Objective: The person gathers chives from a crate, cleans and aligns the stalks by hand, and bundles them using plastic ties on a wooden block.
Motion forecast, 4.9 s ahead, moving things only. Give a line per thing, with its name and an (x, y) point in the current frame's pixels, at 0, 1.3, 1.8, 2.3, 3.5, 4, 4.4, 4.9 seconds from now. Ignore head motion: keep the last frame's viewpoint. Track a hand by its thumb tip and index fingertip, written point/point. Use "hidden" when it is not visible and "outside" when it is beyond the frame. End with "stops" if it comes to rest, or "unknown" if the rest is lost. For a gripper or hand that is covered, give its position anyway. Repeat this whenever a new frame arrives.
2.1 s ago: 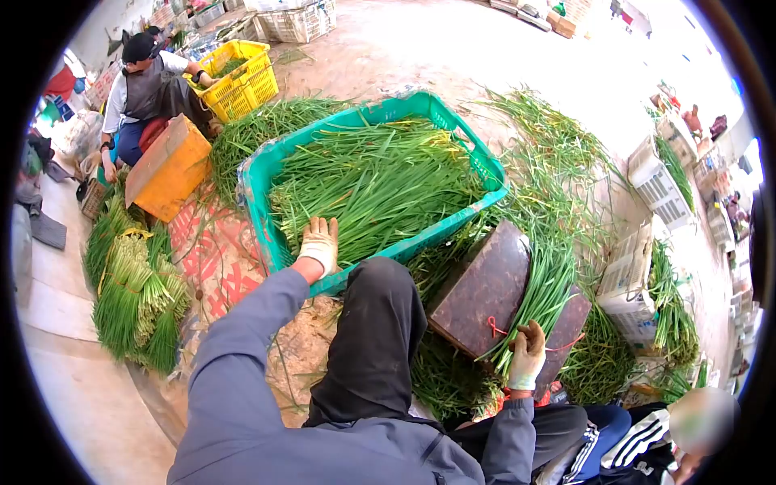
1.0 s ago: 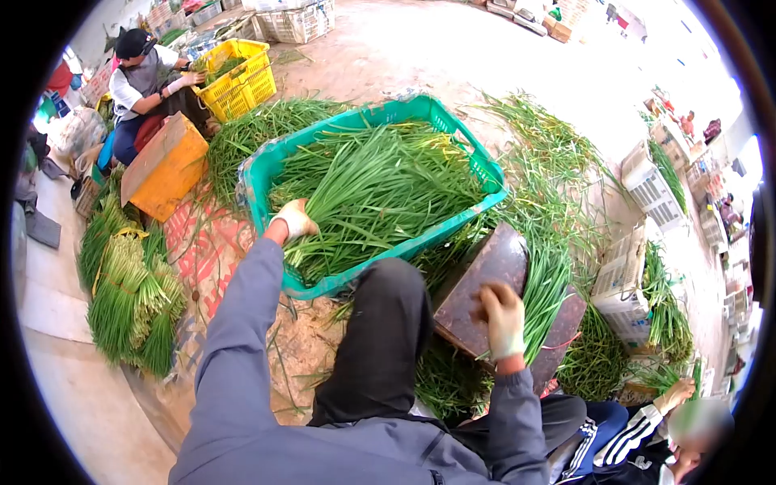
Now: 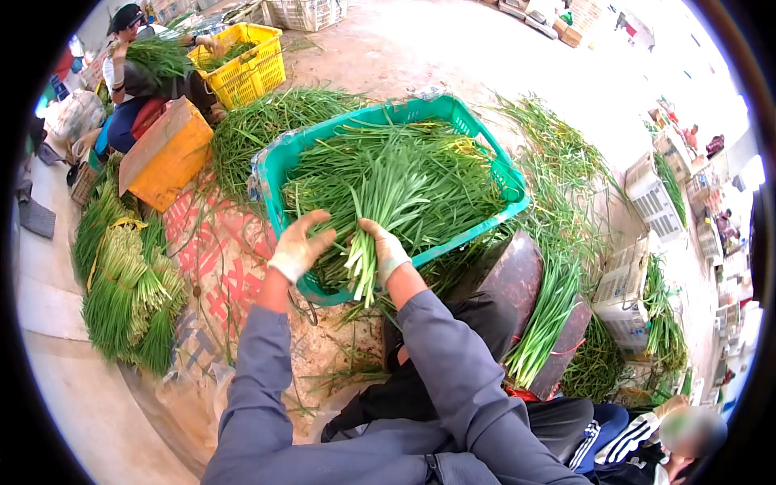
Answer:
bunch of green chives: (380, 216) (409, 296) (372, 352) (405, 315) (484, 283) (445, 277) (422, 246) (418, 232)
left hand: (334, 237)/(327, 215) (393, 345)/(395, 327) (348, 362)/(374, 334) (476, 439)/(484, 310) (488, 334)/(496, 296) (470, 276)/(479, 245) (442, 243)/(444, 221) (446, 246)/(442, 240)
right hand: (362, 220)/(354, 230) (389, 332)/(389, 325) (348, 412)/(373, 374) (416, 423)/(488, 342) (527, 351)/(529, 328) (552, 385)/(540, 379) (527, 348)/(514, 338) (453, 333)/(465, 314)

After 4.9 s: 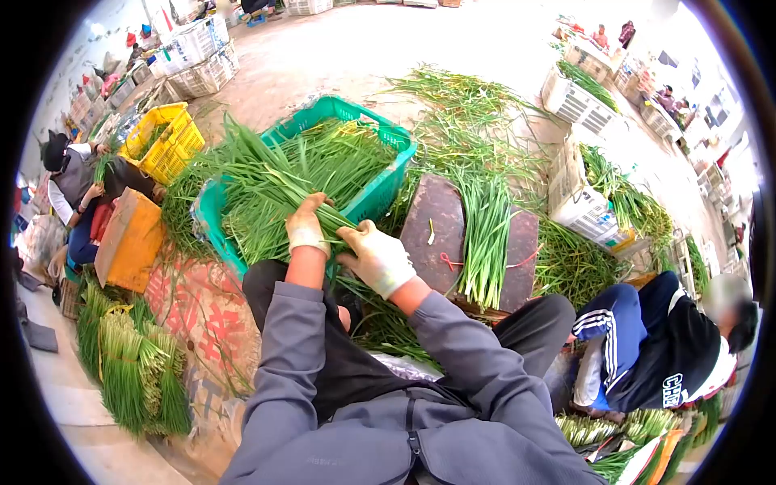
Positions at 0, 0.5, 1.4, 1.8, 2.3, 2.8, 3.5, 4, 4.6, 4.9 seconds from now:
bunch of green chives: (289, 192) (296, 213) (303, 216) (279, 216) (322, 221) (305, 219) (309, 213) (308, 215) (284, 223) (288, 230)
single chive stalk: hidden hidden hidden (469, 209) (421, 172) (364, 233) (378, 210) (365, 221) (373, 220) (372, 202)
left hand: (318, 194)/(317, 193) (272, 190)/(276, 190) (275, 195)/(285, 195) (238, 201)/(253, 196) (302, 196)/(309, 190) (302, 209)/(307, 195) (303, 205)/(307, 191) (299, 201)/(308, 192) (255, 203)/(265, 192) (252, 202)/(263, 192)
right hand: (345, 255)/(347, 235) (388, 318)/(387, 290) (402, 244)/(400, 241) (518, 235)/(514, 232) (490, 216)/(485, 211) (425, 243)/(422, 242) (435, 237)/(430, 236) (424, 244)/(419, 244) (443, 246)/(437, 244) (453, 230)/(447, 230)

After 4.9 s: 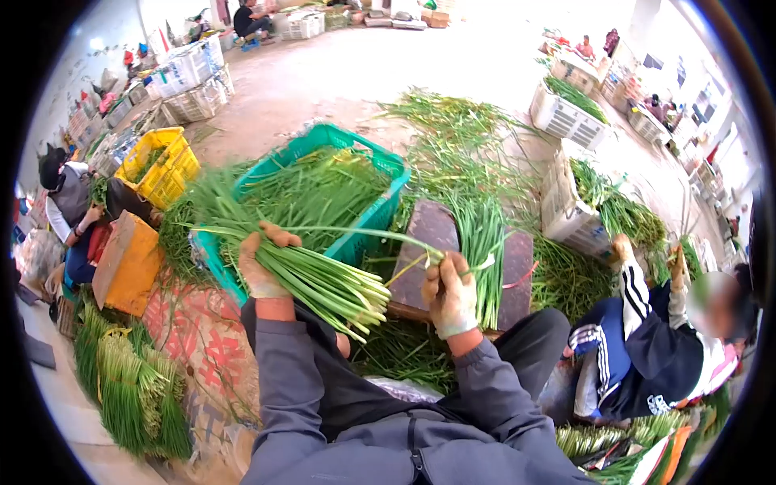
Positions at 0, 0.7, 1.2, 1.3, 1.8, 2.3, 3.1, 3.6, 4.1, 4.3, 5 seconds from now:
bunch of green chives: (289, 261) (253, 257) (262, 230) (260, 234) (268, 259) (315, 270) (294, 264) (300, 262) (284, 259) (293, 258) (290, 262)
left hand: (253, 233)/(264, 223) (221, 244)/(230, 239) (258, 222)/(256, 216) (258, 223)/(254, 219) (250, 235)/(249, 229) (306, 249)/(313, 240) (275, 240)/(280, 232) (287, 245)/(290, 229) (266, 240)/(270, 222) (280, 239)/(281, 220) (272, 242)/(277, 221)
right hand: (449, 256)/(443, 256) (361, 294)/(361, 295) (349, 297)/(354, 288) (350, 301)/(350, 298) (396, 297)/(391, 301) (350, 273)/(352, 264) (416, 348)/(413, 342) (390, 309)/(392, 304) (424, 341)/(425, 338) (378, 330)/(375, 316) (420, 344)/(420, 332)

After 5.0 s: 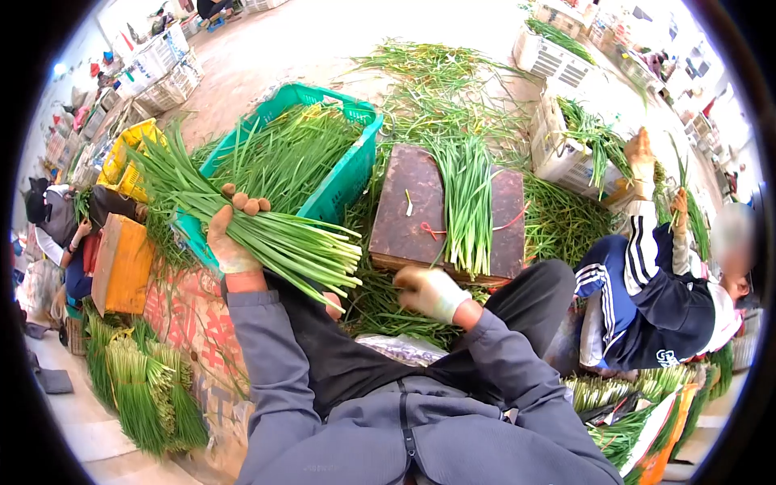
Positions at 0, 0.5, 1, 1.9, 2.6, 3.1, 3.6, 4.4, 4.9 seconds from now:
bunch of green chives: (249, 224) (262, 226) (246, 226) (264, 213) (277, 219) (310, 207) (311, 202) (310, 222) (314, 222)
left hand: (225, 207)/(231, 185) (225, 210)/(229, 185) (207, 215)/(209, 186) (216, 207)/(231, 194) (242, 199)/(252, 197) (313, 198)/(316, 200) (305, 243)/(327, 249) (349, 251)/(354, 246) (356, 258)/(353, 248)
right hand: (402, 297)/(401, 284) (378, 267)/(383, 259) (432, 332)/(434, 324) (357, 272)/(354, 268) (333, 279)/(330, 204) (340, 304)/(349, 245) (330, 242)/(333, 243) (352, 288)/(355, 244) (365, 155)/(365, 156)

